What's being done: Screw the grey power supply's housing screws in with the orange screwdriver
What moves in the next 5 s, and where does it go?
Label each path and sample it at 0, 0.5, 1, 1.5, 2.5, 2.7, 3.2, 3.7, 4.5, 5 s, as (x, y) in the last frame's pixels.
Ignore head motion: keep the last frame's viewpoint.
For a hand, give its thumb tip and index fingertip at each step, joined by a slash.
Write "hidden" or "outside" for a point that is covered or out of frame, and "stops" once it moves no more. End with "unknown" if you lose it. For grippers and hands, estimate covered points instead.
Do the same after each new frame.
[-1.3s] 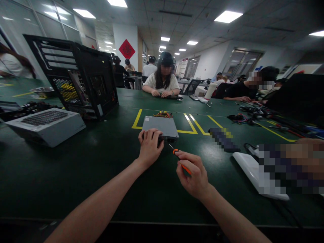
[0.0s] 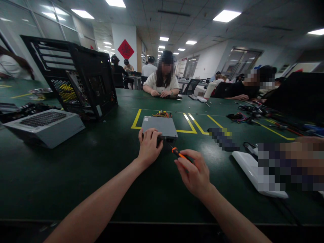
orange and black screwdriver: (179, 155) (180, 157) (180, 159) (181, 158) (182, 156) (189, 156) (187, 156) (182, 157) (196, 149) (185, 151)
left hand: (161, 141)/(162, 134) (161, 141)/(162, 134) (161, 140)/(161, 135) (162, 142)/(161, 135) (161, 140)/(162, 134) (156, 139)/(158, 134) (156, 152)/(161, 151) (153, 150)/(159, 151) (152, 136)/(150, 134) (153, 138)/(153, 135)
right hand: (179, 163)/(177, 160) (180, 162)/(182, 156) (181, 163)/(180, 160) (180, 162)/(180, 158) (182, 162)/(183, 157) (189, 160)/(195, 155) (185, 156)/(193, 149) (182, 156)/(185, 149) (197, 147)/(206, 143) (187, 152)/(192, 152)

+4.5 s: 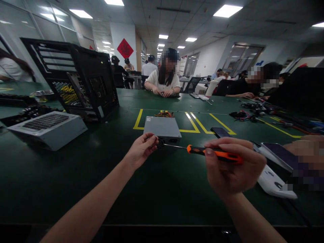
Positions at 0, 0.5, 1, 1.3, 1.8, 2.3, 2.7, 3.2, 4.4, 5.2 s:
orange and black screwdriver: (204, 152) (192, 154) (189, 157) (190, 162) (196, 163) (188, 185) (183, 188) (184, 187) (191, 171) (197, 165)
small metal screw: (157, 141) (159, 142) (158, 141) (160, 143) (162, 145) (165, 150) (168, 155) (169, 154) (179, 143) hidden
left hand: (155, 138)/(153, 135) (157, 139)/(157, 137) (157, 140)/(157, 137) (158, 141)/(158, 138) (160, 143)/(159, 140) (164, 148)/(163, 145) (165, 148)/(167, 144) (167, 150)/(169, 152) (167, 152)/(171, 152) (159, 145)/(164, 137)
right hand: (204, 150)/(215, 146) (193, 154)/(200, 156) (190, 159)/(195, 163) (189, 165)/(192, 172) (198, 164)/(201, 168) (188, 199)/(189, 192) (183, 202)/(181, 197) (184, 200)/(183, 196) (193, 185)/(188, 171) (196, 171)/(201, 162)

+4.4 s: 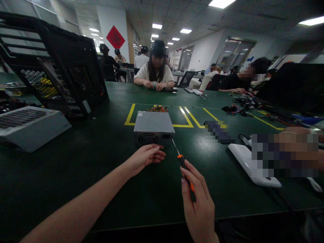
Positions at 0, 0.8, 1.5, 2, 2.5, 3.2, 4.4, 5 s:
orange and black screwdriver: (184, 168) (190, 162) (190, 162) (191, 161) (191, 160) (191, 157) stops
left hand: (160, 148)/(163, 148) (151, 141)/(156, 133) (151, 142)/(156, 135) stops
right hand: (185, 182)/(181, 169) (189, 168)/(194, 159) (191, 169)/(195, 163) (190, 170)/(197, 163) (190, 170)/(194, 161) (191, 163)/(198, 152) (191, 164)/(199, 154) (190, 165)/(193, 156)

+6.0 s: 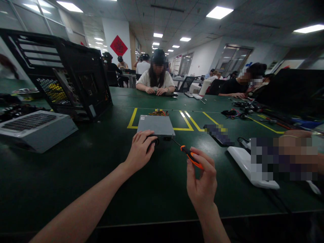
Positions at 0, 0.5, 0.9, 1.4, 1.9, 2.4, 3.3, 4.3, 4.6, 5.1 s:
orange and black screwdriver: (189, 154) (189, 156) (192, 157) (194, 162) (194, 162) (194, 161) (195, 161) (194, 161) stops
left hand: (153, 144)/(158, 138) (154, 143)/(158, 133) (167, 142)/(166, 132) (166, 145)/(166, 134) (170, 143)/(165, 135) stops
right hand: (189, 164)/(192, 154) (188, 162)/(192, 153) (190, 163)/(195, 154) (192, 166)/(199, 157) (192, 168)/(201, 159) (193, 166)/(200, 159) (193, 167)/(202, 159) (194, 168)/(202, 160) (193, 168)/(202, 159) (189, 167)/(196, 159)

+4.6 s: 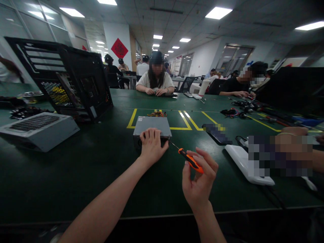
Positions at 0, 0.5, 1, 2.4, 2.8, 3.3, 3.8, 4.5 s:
orange and black screwdriver: (187, 157) (185, 158) (184, 157) (187, 159) (190, 161) (175, 159) (172, 158) (177, 162)
left hand: (166, 141)/(161, 133) (166, 141)/(161, 133) (164, 142)/(160, 133) (166, 141)/(160, 132) (166, 141)/(160, 132) (160, 144)/(160, 132) (158, 142)/(160, 132) (157, 142)/(160, 132)
right hand: (187, 164)/(193, 154) (183, 163)/(189, 155) (183, 165)/(188, 156) (185, 163)/(193, 154) (187, 164)/(197, 158) (177, 167)/(176, 160) (172, 166)/(170, 161) (175, 166)/(180, 156)

